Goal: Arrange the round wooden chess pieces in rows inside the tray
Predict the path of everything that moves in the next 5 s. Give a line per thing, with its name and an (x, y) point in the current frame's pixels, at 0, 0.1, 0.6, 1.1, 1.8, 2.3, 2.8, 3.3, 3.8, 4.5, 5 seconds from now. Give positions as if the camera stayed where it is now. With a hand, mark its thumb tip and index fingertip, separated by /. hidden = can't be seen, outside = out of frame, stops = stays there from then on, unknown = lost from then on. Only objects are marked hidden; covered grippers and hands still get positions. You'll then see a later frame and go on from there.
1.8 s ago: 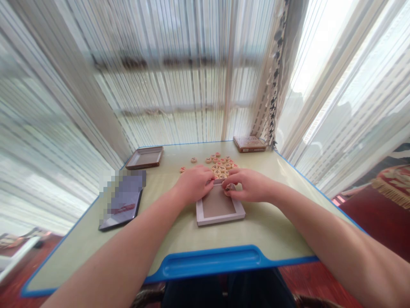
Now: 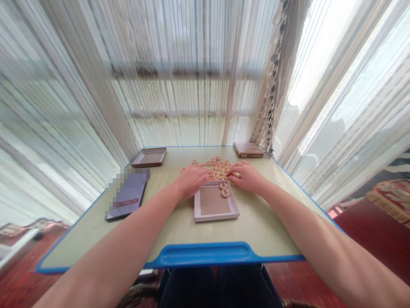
left hand: (208, 174)/(214, 176) (208, 174)/(214, 175) (207, 183)/(213, 176) (207, 182)/(215, 179) (207, 182)/(213, 181) (207, 183)/(213, 182) (211, 175)/(210, 184) (212, 174)/(208, 184) (213, 173)/(216, 174) (210, 172)/(212, 169) (210, 176)/(213, 176)
right hand: (230, 177)/(227, 178) (229, 177)/(227, 178) (229, 179)/(227, 175) (228, 178)/(229, 176) (224, 183)/(227, 178) (223, 187)/(225, 182) (232, 173)/(224, 175) (226, 173)/(218, 173) (227, 172)/(222, 176) (226, 173)/(222, 177) (224, 177)/(221, 180)

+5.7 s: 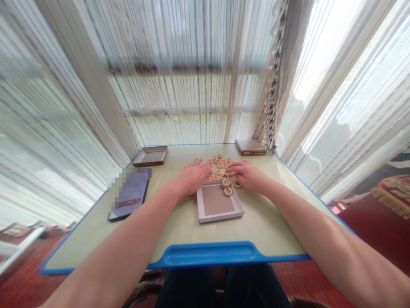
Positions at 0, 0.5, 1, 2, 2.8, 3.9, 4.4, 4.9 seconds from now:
round wooden chess piece: hidden hidden hidden hidden (234, 176) (226, 188) stops
left hand: (212, 171)/(213, 168) (211, 170)/(211, 174) (207, 168)/(209, 169) (207, 180)/(210, 179) (209, 180)/(210, 185) (221, 194)/(215, 182) stops
right hand: (237, 174)/(225, 174) (238, 173)/(229, 173) (238, 175)/(226, 175) (231, 179)/(226, 180) (234, 180)/(229, 178) (225, 195)/(226, 192) stops

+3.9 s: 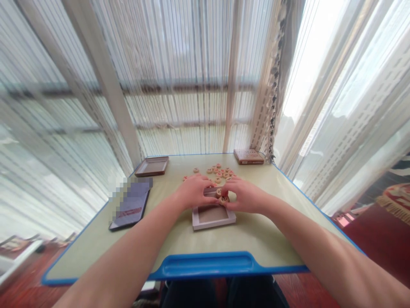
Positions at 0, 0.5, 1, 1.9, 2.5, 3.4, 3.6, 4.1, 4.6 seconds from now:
left hand: (219, 201)/(214, 190) (217, 198)/(214, 190) (219, 199)/(215, 189) (216, 196)/(213, 192) (219, 192)/(212, 191) (216, 193)/(212, 191) (218, 197)/(211, 193) (208, 182)/(211, 179) (196, 180)/(206, 175)
right hand: (224, 202)/(224, 200) (225, 201)/(224, 200) (225, 202)/(225, 200) (227, 203)/(221, 190) (228, 202)/(221, 190) (226, 201)/(224, 190) (226, 203)/(224, 191) (226, 177)/(224, 180) (228, 179)/(220, 177)

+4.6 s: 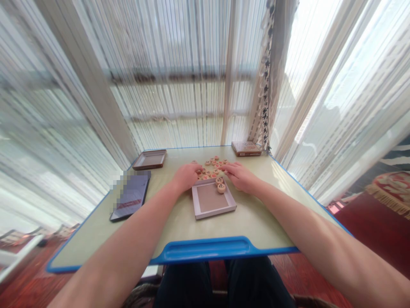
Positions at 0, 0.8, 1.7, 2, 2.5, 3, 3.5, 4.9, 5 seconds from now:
shallow white square tray: (213, 198) (213, 198) (213, 198) (210, 197) (207, 197) (205, 191) stops
left hand: (195, 172)/(204, 168) (201, 172)/(207, 173) (205, 172)/(209, 172) (206, 171)/(208, 171) (204, 171)/(206, 170) (203, 166)/(204, 161) (213, 169)/(211, 165) (214, 191)/(210, 193) (214, 191)/(211, 193)
right hand: (226, 171)/(218, 169) (223, 171)/(218, 172) (223, 170)/(219, 159) (223, 169)/(219, 161) (227, 218)/(209, 175) (221, 209)/(210, 168) (218, 180)/(214, 164) (218, 194)/(218, 189) (218, 194)/(218, 189)

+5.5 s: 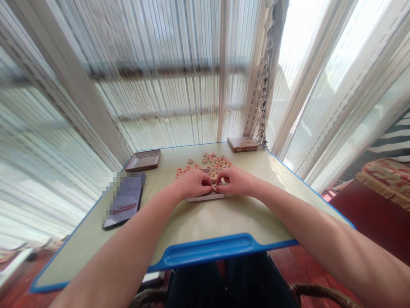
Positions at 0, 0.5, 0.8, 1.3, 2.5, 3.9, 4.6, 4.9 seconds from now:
shallow white square tray: (205, 189) (205, 189) (205, 189) (205, 189) (213, 195) stops
round wooden chess piece: (215, 186) (215, 186) (216, 186) (222, 191) stops
left hand: (212, 189)/(209, 192) (210, 188)/(209, 191) (212, 187)/(209, 190) (206, 180)/(206, 182) (201, 171)/(201, 170) (192, 160)/(193, 159) (190, 161)/(196, 165) (194, 162)/(198, 170)
right hand: (218, 190)/(218, 186) (217, 188)/(218, 186) (217, 188)/(218, 186) (223, 170)/(224, 172) (227, 173)/(226, 171) (219, 168)/(221, 156) (226, 170)/(221, 167) (226, 171)/(221, 169)

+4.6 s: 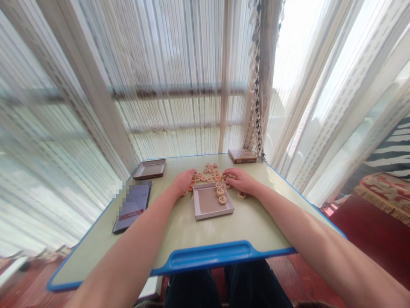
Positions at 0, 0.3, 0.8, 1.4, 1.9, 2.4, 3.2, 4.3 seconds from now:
left hand: (194, 170)/(198, 174) (198, 171)/(200, 178) (200, 173)/(201, 179) (190, 166)/(195, 173) (189, 163)/(196, 167) (182, 161)/(193, 167) (200, 171)/(204, 178) (208, 184)/(209, 184)
right hand: (227, 179)/(222, 176) (227, 180)/(222, 178) (232, 175)/(230, 176) (235, 187)/(241, 189) (236, 179)/(245, 183) (238, 187)/(242, 187) (234, 190)/(235, 187) (242, 193)/(242, 191)

